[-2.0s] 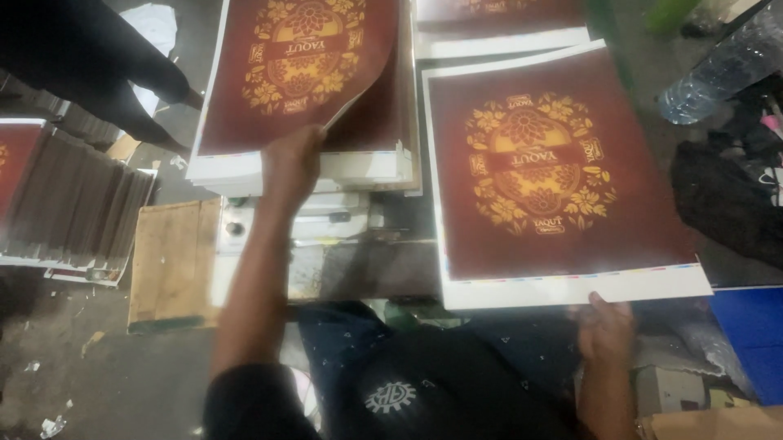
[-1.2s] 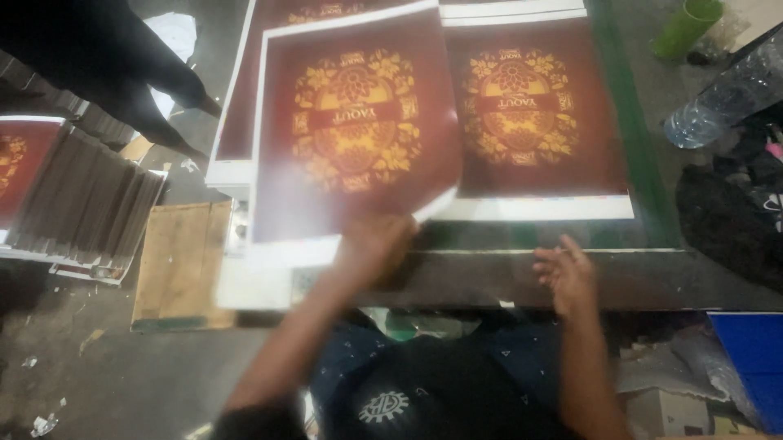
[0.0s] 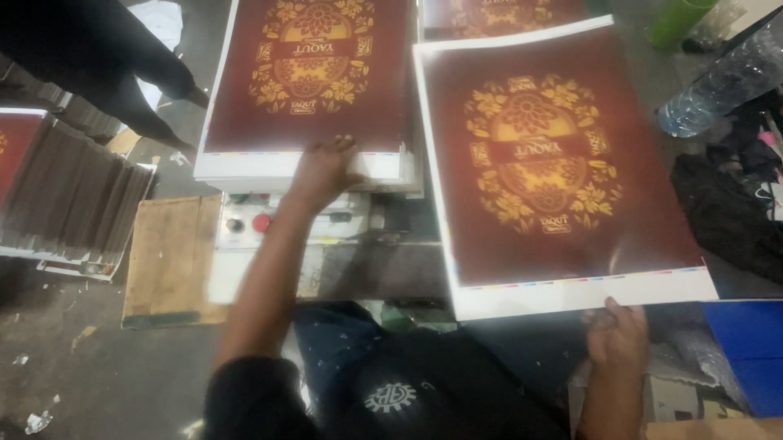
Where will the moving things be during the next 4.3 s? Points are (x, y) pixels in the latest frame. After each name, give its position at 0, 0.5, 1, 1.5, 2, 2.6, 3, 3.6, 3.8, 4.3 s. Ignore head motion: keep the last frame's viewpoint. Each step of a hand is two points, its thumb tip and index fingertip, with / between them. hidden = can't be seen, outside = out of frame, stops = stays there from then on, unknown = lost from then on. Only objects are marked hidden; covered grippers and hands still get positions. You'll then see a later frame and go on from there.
red and gold printed sheet: (536, 154) (532, 155) (535, 46) (535, 46) (535, 46) (535, 46) (535, 46) hidden hidden hidden
red and gold printed sheet: (313, 51) (312, 44) (339, 99) (382, 143) (467, 142) (530, 169) (523, 144) (518, 83) stops
red and gold printed sheet: hidden hidden hidden (302, 30) (302, 30) (311, 50) (308, 43) (339, 94) (376, 121) (412, 149)
left hand: (365, 182)/(357, 145) (331, 133)/(337, 145) (397, 210)/(394, 210) (501, 276)/(486, 269) (388, 168)/(388, 166) (356, 166)/(352, 153) (340, 136)/(339, 149) (406, 217)/(400, 219) (455, 248)/(438, 251) (486, 260)/(486, 251)
right hand: (605, 296)/(611, 284) (587, 284)/(591, 278) (566, 234)/(573, 227) (461, 294)/(461, 270) (556, 286)/(558, 275) (603, 301)/(609, 288) (576, 277)/(584, 270) (561, 213)/(566, 207) (505, 249)/(501, 240) (503, 275)/(496, 271)

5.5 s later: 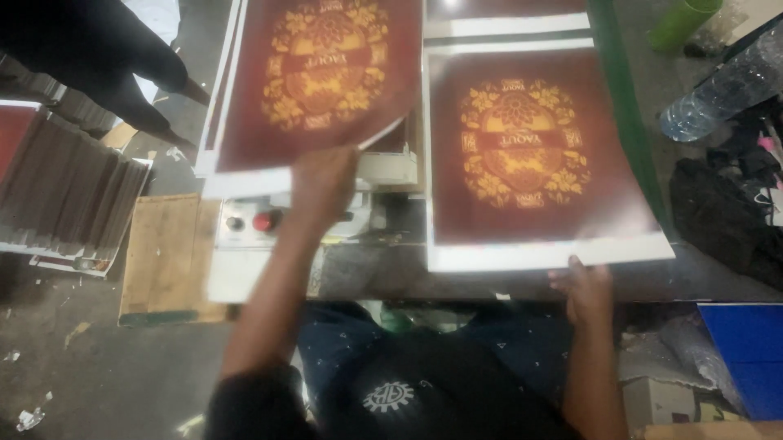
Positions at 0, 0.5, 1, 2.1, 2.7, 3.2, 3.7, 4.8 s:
red and gold printed sheet: (521, 143) (523, 70) (523, 70) (523, 70) (523, 70) hidden hidden hidden
red and gold printed sheet: (324, 64) (341, 107) (404, 144) (525, 165) (524, 80) stops
red and gold printed sheet: hidden hidden (301, 18) (317, 46) (344, 109) (402, 144) (512, 155) (515, 117)
red and gold printed sheet: hidden hidden hidden hidden (309, 2) (309, 2) (309, 2) (323, 84)
left hand: (353, 152)/(352, 164) (410, 225)/(399, 229) (485, 285)/(483, 276) (332, 142)/(336, 145) (400, 228)/(396, 231) (485, 277)/(483, 268) (358, 181)/(347, 142) (364, 183)/(366, 182)
right hand: (572, 255)/(577, 251) (544, 243)/(555, 229) (491, 273)/(487, 270) (589, 289)/(594, 283) (560, 246)/(570, 236) (489, 278)/(482, 270) (590, 292)/(593, 283) (572, 229)/(579, 224)

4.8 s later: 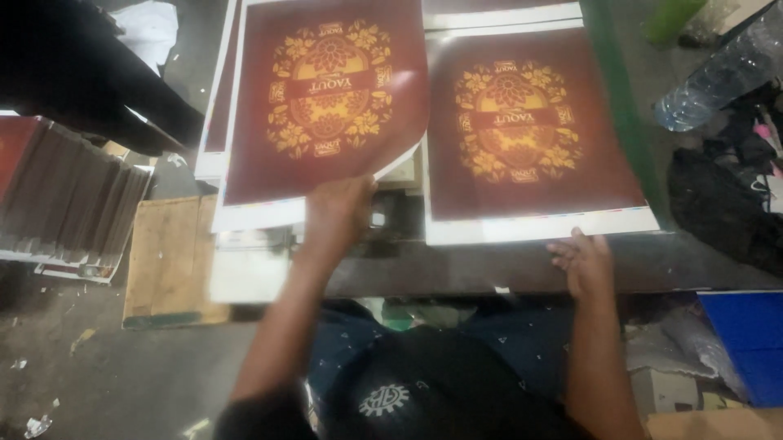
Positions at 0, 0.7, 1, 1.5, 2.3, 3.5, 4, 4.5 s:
red and gold printed sheet: (516, 121) (510, 67) (510, 67) (510, 67) (510, 67) hidden hidden hidden
red and gold printed sheet: (328, 90) (395, 147) (442, 154) (481, 153) (538, 150) outside stops
red and gold printed sheet: hidden (300, 47) (300, 47) (300, 47) (335, 81) (391, 129) (449, 159) (511, 191)
left hand: (368, 187)/(370, 186) (481, 294)/(478, 283) (404, 195)/(399, 197) (362, 173)/(352, 145) (365, 196)/(365, 191) (495, 263)/(488, 247) (386, 179)/(360, 148) (364, 177)/(348, 163)
right hand: (576, 232)/(583, 227) (474, 293)/(469, 281) (538, 299)/(534, 292) unknown

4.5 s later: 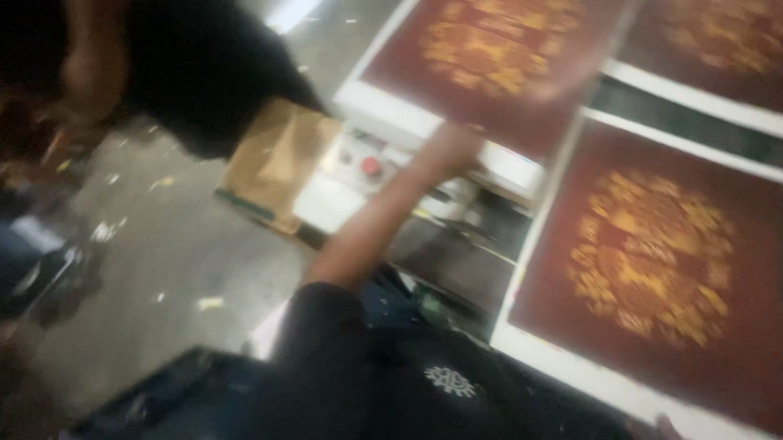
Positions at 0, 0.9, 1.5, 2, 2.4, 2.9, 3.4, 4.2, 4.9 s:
red and gold printed sheet: (648, 257) (736, 15) (736, 15) (736, 15) (736, 15) (736, 15) (736, 15) hidden hidden
red and gold printed sheet: (502, 31) (548, 45) (553, 174) (610, 187) (656, 198) (713, 212) outside stops
red and gold printed sheet: hidden hidden (489, 24) (489, 24) (489, 24) (535, 28) (557, 85) (651, 188) (707, 228)
red and gold printed sheet: hidden hidden hidden hidden hidden hidden outside outside (517, 28)
left hand: (483, 169)/(473, 149) (470, 142)/(471, 142) (590, 317)/(586, 304) (499, 174)/(480, 150) (474, 169)/(466, 145) (468, 133)/(467, 137) (485, 220)/(486, 217) (487, 219)/(478, 204) (489, 160)/(477, 154)
right hand: (622, 424)/(625, 411) (671, 276)/(676, 271) (555, 315)/(562, 301) unknown

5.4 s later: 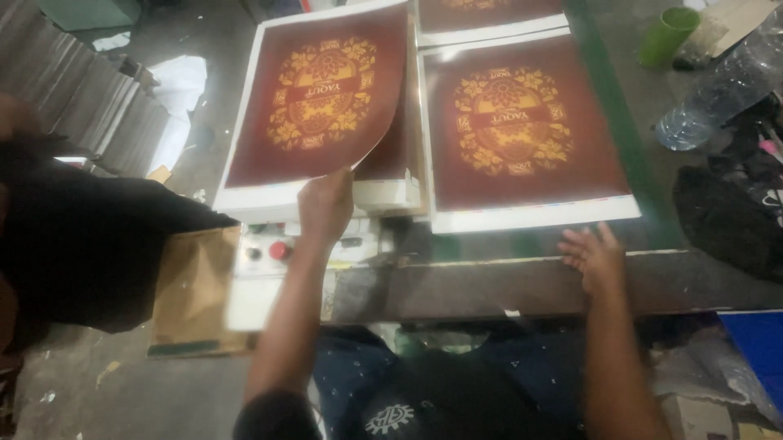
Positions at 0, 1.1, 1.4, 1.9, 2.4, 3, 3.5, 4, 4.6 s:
red and gold printed sheet: (322, 93) (506, 178) (531, 190) (510, 159) (454, 74) stops
red and gold printed sheet: hidden (321, 103) (320, 100) (333, 121) (361, 152) (453, 169) (523, 200) (525, 191) (476, 46)
red and gold printed sheet: hidden hidden hidden hidden (303, 75) (303, 75) (303, 75) (308, 110) (294, 152)
left hand: (349, 178)/(351, 184) (366, 208)/(359, 182) (355, 198)/(349, 198) (364, 201)/(361, 209) (440, 266)/(427, 269) (412, 226)/(406, 225) (353, 211)/(340, 185) (325, 179)/(328, 187) (395, 247)/(387, 253)
right hand: (584, 231)/(593, 223) (593, 309)/(596, 296) (623, 317)/(624, 306) (578, 264)/(583, 260) (508, 286)/(513, 266) (541, 292)/(539, 290) (619, 323)/(619, 314) (604, 308)/(604, 311) (563, 272)/(569, 259)

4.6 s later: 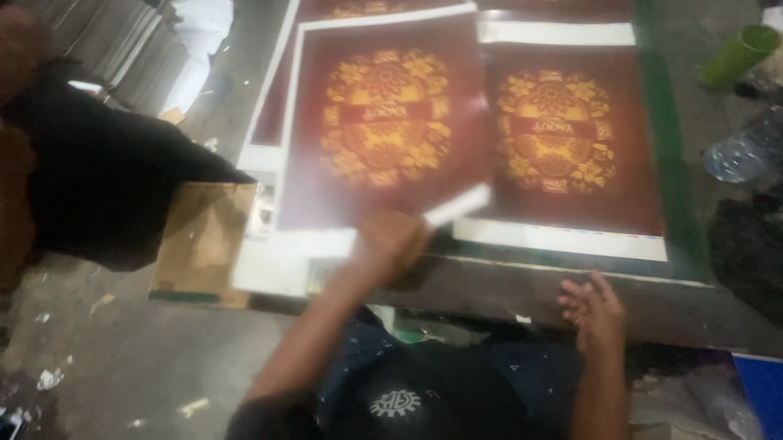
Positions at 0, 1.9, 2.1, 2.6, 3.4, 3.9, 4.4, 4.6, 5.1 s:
red and gold printed sheet: (385, 117) (554, 190) (557, 167) (553, 33) (553, 33) (553, 33) (553, 33) hidden hidden
red and gold printed sheet: (361, 9) (352, 55) (361, 56) (364, 70) (506, 163) (568, 205) (558, 161) (556, 141) (556, 141)
red and gold printed sheet: hidden hidden hidden hidden (354, 65) (363, 61) (375, 86) (376, 96) (424, 148)
left hand: (425, 233)/(416, 237) (376, 181)/(376, 177) (379, 186)/(378, 181) (370, 171)/(371, 173) (404, 185)/(401, 180) (379, 167)/(378, 162) (393, 181)/(394, 184) (401, 199)/(400, 206) (508, 306)/(490, 292)
right hand: (585, 286)/(593, 274) (600, 342)/(597, 331) (598, 295)/(598, 291) (569, 249)/(574, 239) (601, 309)/(600, 299) (654, 351)/(656, 340) (632, 284)/(638, 278) (619, 269)/(631, 265) (512, 299)/(507, 285)

